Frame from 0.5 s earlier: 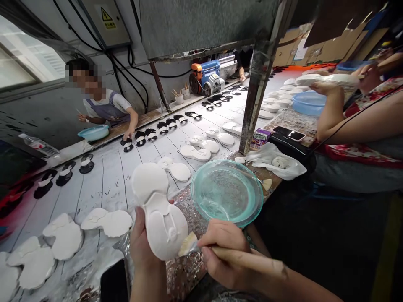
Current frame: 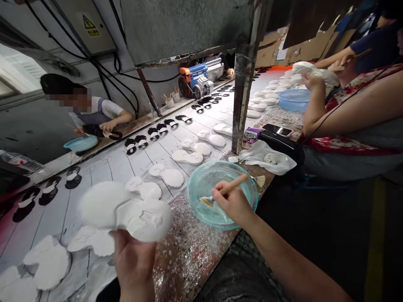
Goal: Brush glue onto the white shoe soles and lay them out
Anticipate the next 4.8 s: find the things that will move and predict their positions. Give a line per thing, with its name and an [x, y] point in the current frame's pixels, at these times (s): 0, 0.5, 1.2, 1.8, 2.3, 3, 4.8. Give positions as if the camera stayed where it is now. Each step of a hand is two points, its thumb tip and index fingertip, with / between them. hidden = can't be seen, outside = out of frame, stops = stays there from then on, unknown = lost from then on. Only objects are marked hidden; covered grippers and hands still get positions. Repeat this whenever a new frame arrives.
wooden-handled glue brush: [225, 190] [219, 194] [203, 228] [216, 288] [219, 206] [210, 220] [226, 257]
white shoe sole: [126, 213] [149, 241] [156, 224] [147, 220] [153, 230] [174, 235] hidden
left hand: [118, 225]/[132, 210] [136, 241]/[153, 223] [141, 226]/[162, 211] [134, 223]/[151, 205] [144, 220]/[169, 210] [160, 223]/[171, 213] unknown
right hand: [212, 193]/[213, 199] [210, 196]/[216, 203] [180, 244]/[175, 246] [185, 281]/[178, 280] [199, 217]/[198, 224] [189, 216]/[188, 220] [216, 262]/[204, 262]

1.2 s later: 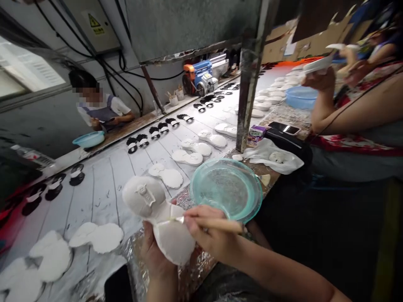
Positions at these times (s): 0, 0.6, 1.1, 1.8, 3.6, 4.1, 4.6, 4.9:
wooden-handled glue brush: [205, 222] [217, 279] [221, 201] [212, 214] [228, 249] [227, 231] [241, 229] [234, 237]
white shoe sole: [159, 218] [150, 214] [156, 224] [177, 228] hidden hidden [175, 236] [181, 236]
left hand: [144, 219]/[165, 206] [138, 216]/[153, 200] [147, 214]/[171, 204] [163, 217]/[173, 207] unknown
right hand: [183, 236]/[178, 239] [188, 272]/[180, 271] [201, 211]/[201, 218] [191, 210]/[190, 214] [218, 254]/[206, 254] [225, 233]/[214, 236] [219, 232]/[211, 229] [214, 246]/[205, 244]

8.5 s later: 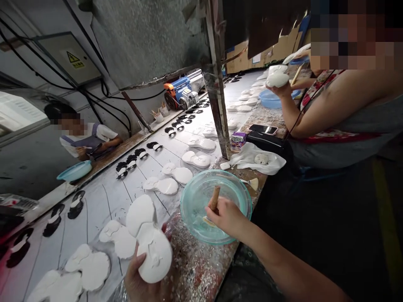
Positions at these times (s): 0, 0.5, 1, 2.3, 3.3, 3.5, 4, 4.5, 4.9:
wooden-handled glue brush: [213, 204] [216, 254] [216, 237] outside [218, 210] [205, 211] [209, 225] [199, 274] outside
white shoe sole: [149, 237] [159, 234] [152, 246] hidden [139, 252] [115, 274] [152, 260] [136, 254] [129, 265]
left hand: [145, 252]/[145, 229] [150, 237]/[166, 224] [146, 241]/[163, 229] unknown
right hand: [207, 211]/[211, 216] [202, 257]/[195, 258] [199, 239]/[192, 241] outside [201, 211]/[201, 219] [200, 214]/[207, 218] [198, 217]/[199, 231] [180, 289]/[174, 292] outside

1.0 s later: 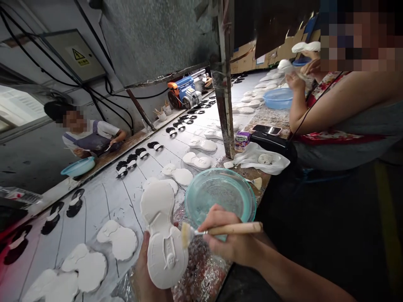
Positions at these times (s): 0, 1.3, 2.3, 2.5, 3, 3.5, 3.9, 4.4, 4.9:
wooden-handled glue brush: [222, 230] [174, 292] [223, 204] [209, 207] [214, 219] [206, 263] [178, 291] [214, 276] [215, 215]
white shoe sole: [163, 233] hidden [150, 239] [128, 259] [163, 247] [149, 240] [142, 250] [141, 271] [150, 273]
right hand: [205, 232]/[198, 233] outside [206, 205]/[206, 213] [203, 209]/[211, 214] [203, 212]/[204, 225] [188, 277]/[182, 280] outside [195, 261]/[198, 270] [197, 221]/[196, 231]

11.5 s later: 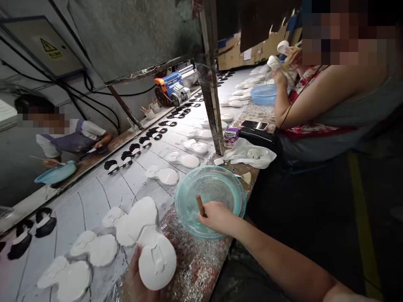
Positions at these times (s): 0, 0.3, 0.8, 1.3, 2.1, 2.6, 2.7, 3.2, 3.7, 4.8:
wooden-handled glue brush: [201, 207] [204, 204] [219, 269] [214, 255] [202, 291] outside outside [201, 249] [212, 221] [201, 291]
white shoe sole: [151, 242] [159, 237] [155, 246] [148, 252] [138, 254] [132, 255] [132, 259] [154, 243] [143, 258] [140, 254]
left hand: [142, 253]/[155, 235] [150, 243]/[161, 227] [147, 243]/[167, 235] [137, 250]/[155, 239] unknown
right hand: [199, 217]/[202, 219] [199, 211]/[205, 216] [197, 276]/[190, 277] [194, 256]/[189, 258] outside/[157, 301] outside outside [175, 265]/[171, 263] [188, 224]/[188, 228] [168, 281]/[167, 285]

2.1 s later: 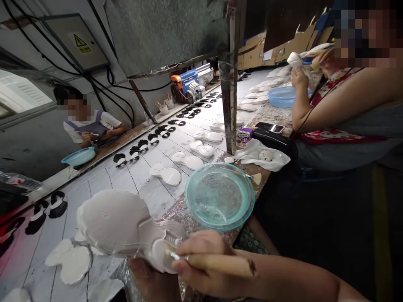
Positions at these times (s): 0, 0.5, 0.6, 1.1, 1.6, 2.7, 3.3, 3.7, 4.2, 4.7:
wooden-handled glue brush: [211, 263] [185, 286] [179, 287] [210, 230] [221, 210] [208, 264] outside [216, 301] [211, 222] [206, 226]
white shoe sole: [153, 227] [149, 227] [149, 230] [169, 219] [159, 230] [157, 225] [153, 230] [148, 230] [163, 234] [167, 238]
right hand: [176, 271]/[171, 263] [179, 296]/[172, 293] [181, 300]/[174, 296] [188, 238]/[182, 237] [198, 209]/[197, 214] [181, 250]/[178, 254] [178, 299]/[173, 295] [182, 292]/[179, 288] [195, 232]/[196, 239] [186, 220]/[187, 226]

